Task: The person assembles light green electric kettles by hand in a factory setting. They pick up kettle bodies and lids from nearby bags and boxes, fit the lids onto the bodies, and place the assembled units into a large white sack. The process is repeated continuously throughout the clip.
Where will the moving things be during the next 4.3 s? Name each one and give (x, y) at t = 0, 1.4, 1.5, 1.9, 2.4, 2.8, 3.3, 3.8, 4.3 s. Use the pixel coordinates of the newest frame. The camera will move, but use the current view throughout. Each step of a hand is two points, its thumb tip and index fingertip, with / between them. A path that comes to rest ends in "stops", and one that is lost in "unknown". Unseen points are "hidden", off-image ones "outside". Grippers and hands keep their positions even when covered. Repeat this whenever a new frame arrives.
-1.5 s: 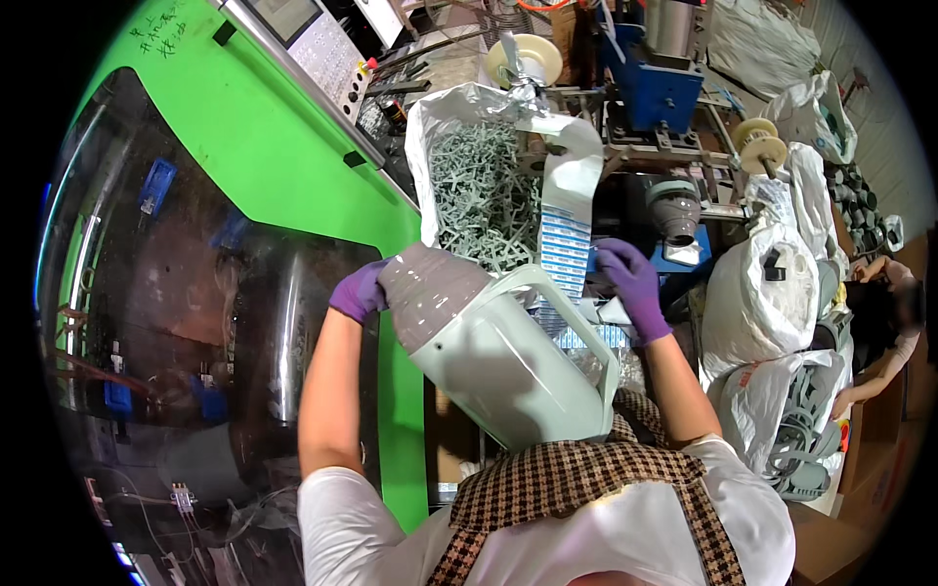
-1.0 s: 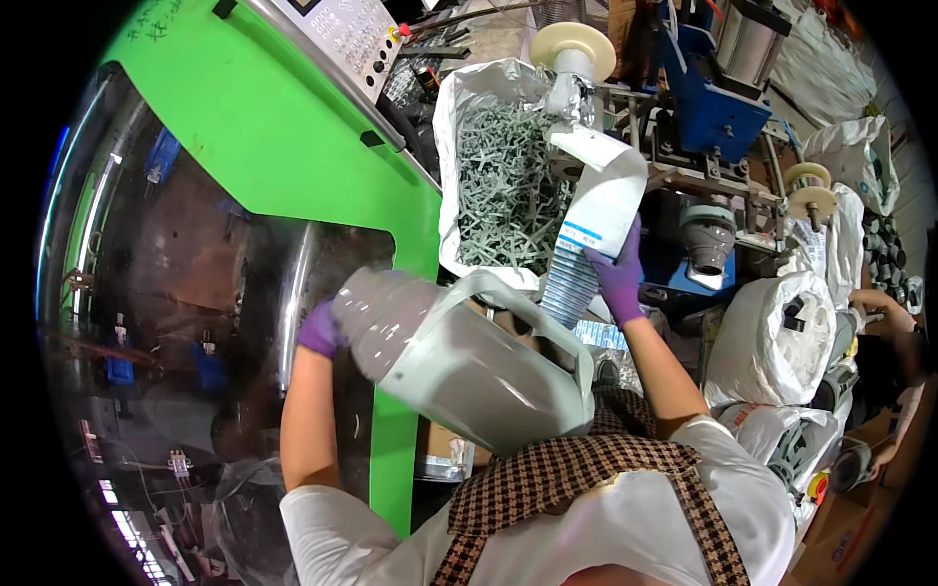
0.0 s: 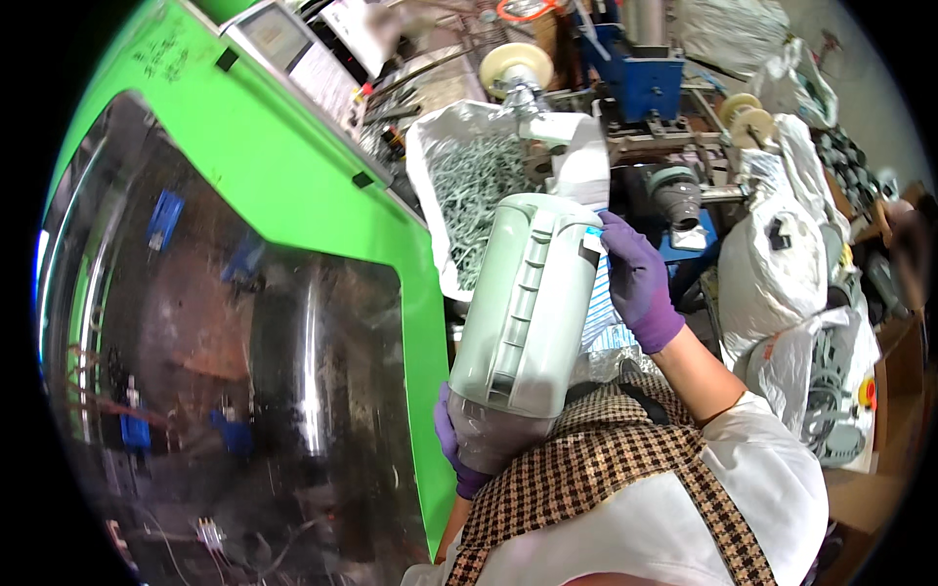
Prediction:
light green kettle body with grey top: (520, 322) (597, 316) (624, 278) (692, 208) (736, 214) stops
light green kettle body with grey top: (676, 195) (674, 255) (705, 327) (778, 360) (794, 311) (805, 313) (753, 307) (772, 314) (777, 314)
light green carry handle: hidden hidden hidden hidden hidden hidden hidden (913, 226) (859, 199)
left hand: (475, 399)/(476, 374) (579, 379)/(556, 363) (605, 347)/(570, 322) (668, 256)/(687, 230) (763, 273)/(763, 230) (806, 300)/(810, 272) (812, 193)/(806, 202) (813, 200)/(814, 210) (817, 180)/(818, 204)
right hand: (607, 248)/(598, 237) (695, 324)/(695, 309) (719, 394)/(721, 378) (780, 403)/(787, 377) (788, 342)/(790, 320) (821, 353)/(817, 350) (774, 388)/(779, 389) (908, 302)/(905, 286) (874, 243)/(870, 225)

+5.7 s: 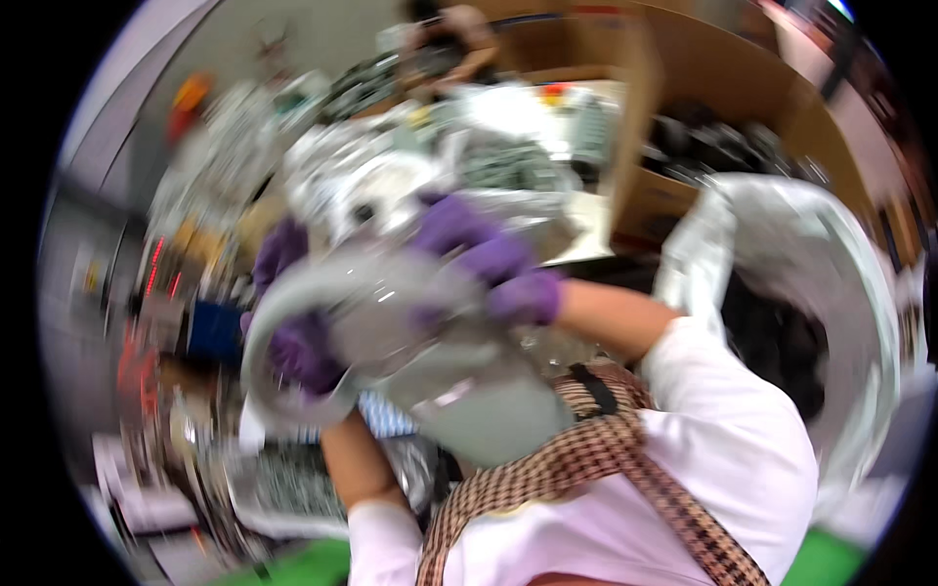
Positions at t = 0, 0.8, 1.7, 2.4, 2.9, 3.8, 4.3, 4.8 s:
light green kettle body with grey top: (440, 366) (532, 327) (415, 371) (413, 298) (405, 219) (453, 95) (555, 95) hidden
light green carry handle: (271, 330) (574, 361) (405, 382) (428, 285) (425, 203) (480, 142) hidden hidden
grey round base cap: hidden hidden (527, 385) (445, 201) (483, 105) (545, 126) (565, 134) hidden
left hand: (266, 318)/(288, 252) (465, 206)/(481, 222) (341, 455)/(346, 429) (328, 383)/(334, 362) (323, 282)/(318, 274) (416, 46)/(398, 35) (369, 263)/(373, 257) outside
right hand: (444, 343)/(426, 331) (758, 348)/(768, 344) (555, 395)/(538, 374) (467, 214)/(460, 201) (504, 116)/(504, 109) (540, 128)/(515, 138) (594, 114)/(575, 128) (561, 146)/(571, 134)

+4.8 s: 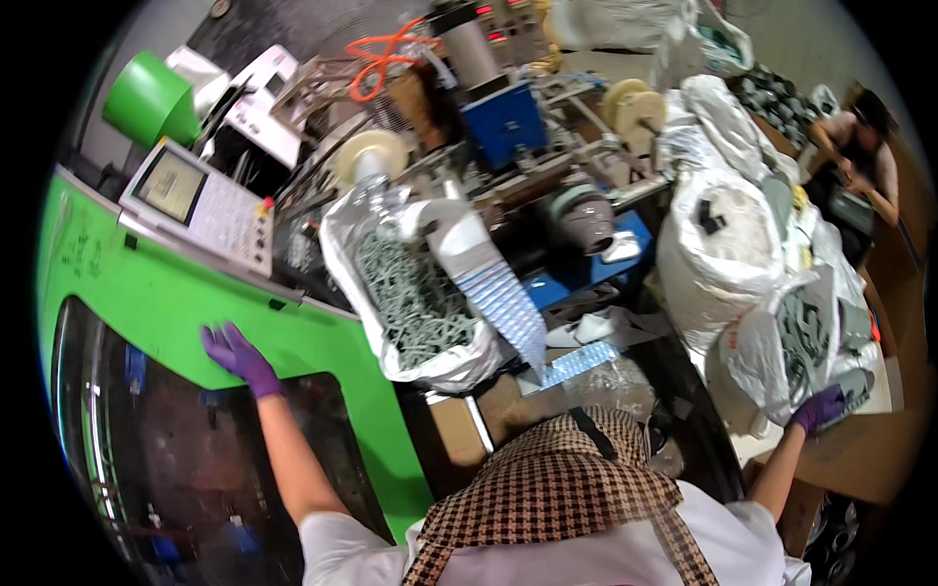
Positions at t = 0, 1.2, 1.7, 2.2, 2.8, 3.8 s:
light green kettle body: hidden hidden hidden (193, 528) (212, 522) (342, 386)
green sliding machine door: (205, 344) (251, 575) hidden hidden hidden (207, 479)
left hand: (229, 324)/(209, 322) (224, 465)/(242, 478) outside outside outside (240, 392)/(244, 405)
right hand: (837, 387)/(848, 389) (406, 528)/(384, 535) (381, 480)/(361, 492) (279, 509)/(279, 510) (195, 488)/(200, 486) (449, 389)/(442, 387)

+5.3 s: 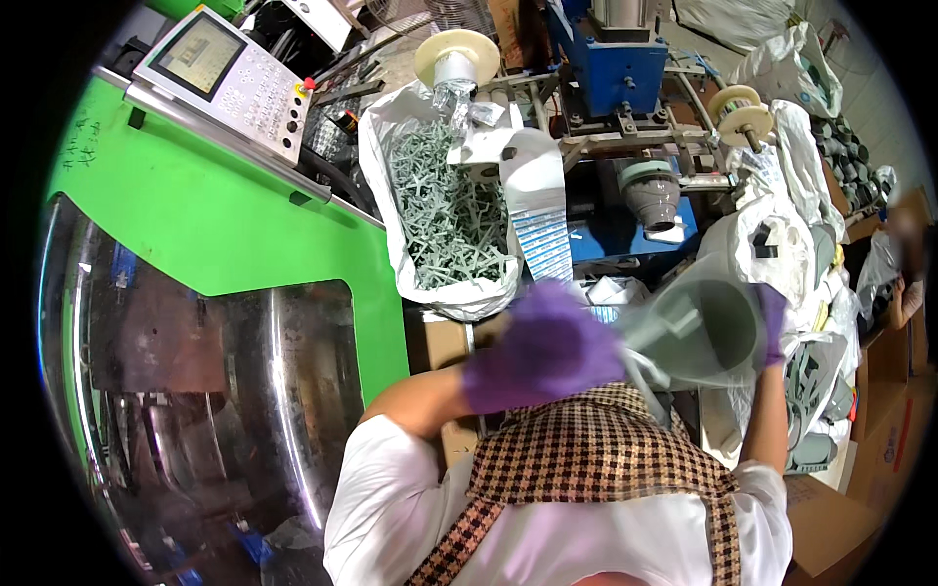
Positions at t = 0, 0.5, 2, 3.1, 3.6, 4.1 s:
light green kettle body: (692, 330) (717, 357) (641, 491) outside (742, 577) (792, 471)
grey domed kettle top: hidden hidden hidden (792, 507) (761, 579) (757, 506)
left hand: (587, 380)/(584, 361) (512, 234)/(475, 197) (679, 373)/(661, 353) (777, 525)/(781, 522) (762, 564)/(778, 565) (709, 502)/(772, 477)
right hand: (748, 300)/(739, 289) (734, 334)/(734, 329) (545, 495)/(553, 492) (674, 556)/(681, 553) (714, 531)/(721, 527) (753, 468)/(782, 454)

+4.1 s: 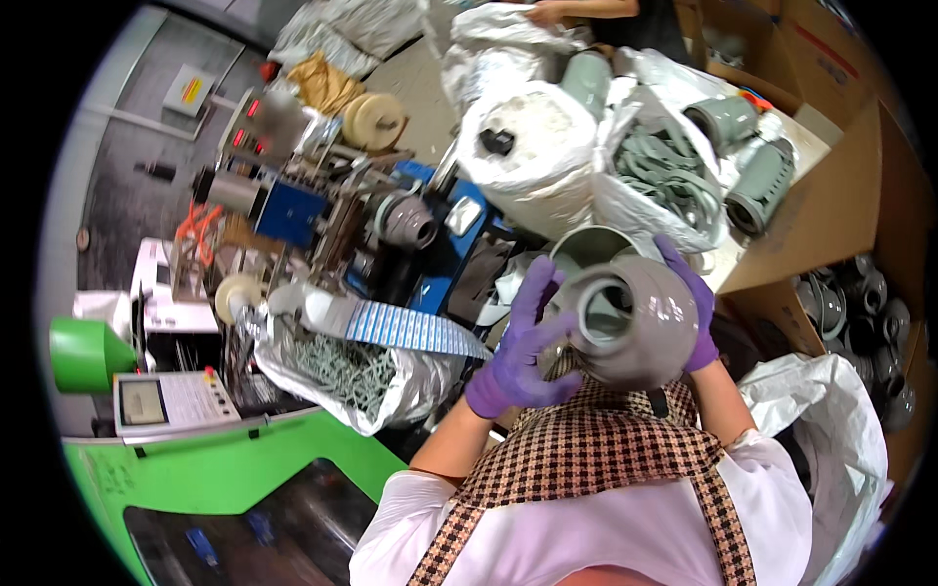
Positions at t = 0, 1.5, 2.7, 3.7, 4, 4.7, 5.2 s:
light green kettle body with grey top: (402, 218) (402, 218) (402, 218) (530, 267) (503, 290) (490, 220) (531, 232)
light green kettle body: (594, 261) (424, 319) (427, 380) (409, 249) (392, 225) (348, 278) (348, 278)
grey domed kettle top: (633, 319) (398, 261) (358, 401) (450, 298) (412, 234) (355, 283) (355, 283)
left hand: (582, 371)/(573, 294) (351, 219)/(348, 211) (325, 400)/(343, 394) (457, 303)/(425, 294) (417, 248)/(406, 224) (488, 236)/(468, 217) (453, 127)/(470, 129)
right hand: (649, 281)/(657, 236) (446, 204)/(437, 210) (360, 340)/(346, 322) (587, 263)/(570, 232) (545, 271)/(525, 245) (583, 186)/(575, 188) (661, 208)/(667, 212)

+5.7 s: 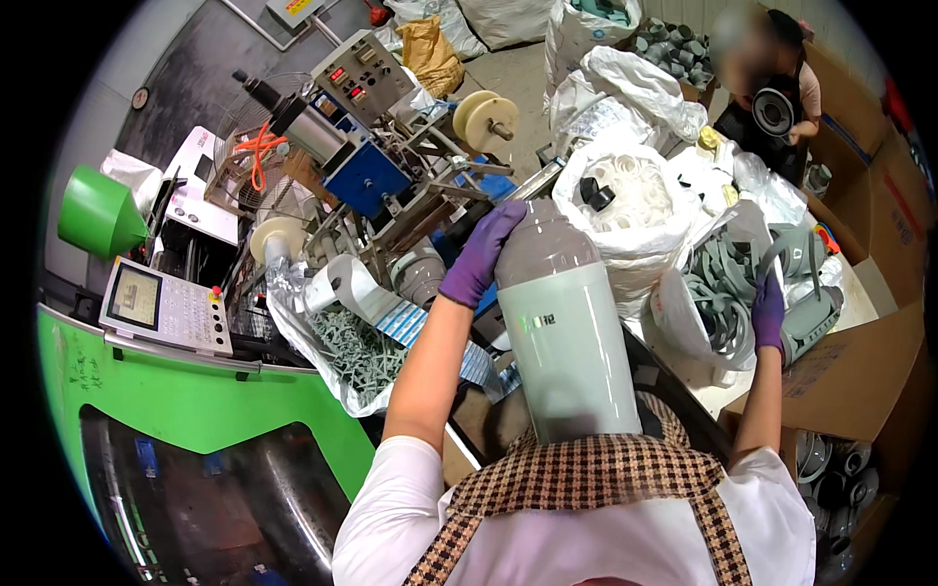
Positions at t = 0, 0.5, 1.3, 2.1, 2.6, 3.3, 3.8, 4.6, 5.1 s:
light green kettle body with grey top: (564, 330) (497, 365) (508, 393) (607, 418) (695, 458) (624, 345) (523, 335) (646, 232) (714, 142)
light green carry handle: (791, 242) (475, 193) (552, 207) (594, 475) (649, 493) (603, 321) (528, 328) (685, 277) (686, 202)
grey round base cap: hidden hidden hidden hidden (659, 562) (656, 516) (654, 393) (706, 302) (698, 219)
left hand: (513, 215)/(529, 214) (442, 248)/(462, 245) (503, 316)/(517, 270) (645, 275)/(656, 279) (783, 356)/(770, 364) (542, 260)/(578, 266) (398, 306)/(414, 293) (538, 188)/(539, 173) (563, 307)/(565, 292)
right hand: (763, 276)/(768, 265) (536, 221)/(527, 193) (600, 274)/(621, 225) (682, 364)/(699, 333) (677, 572)/(679, 578) (661, 531)/(683, 513) (660, 405)/(665, 400) (716, 287)/(699, 282) (733, 209)/(714, 197)

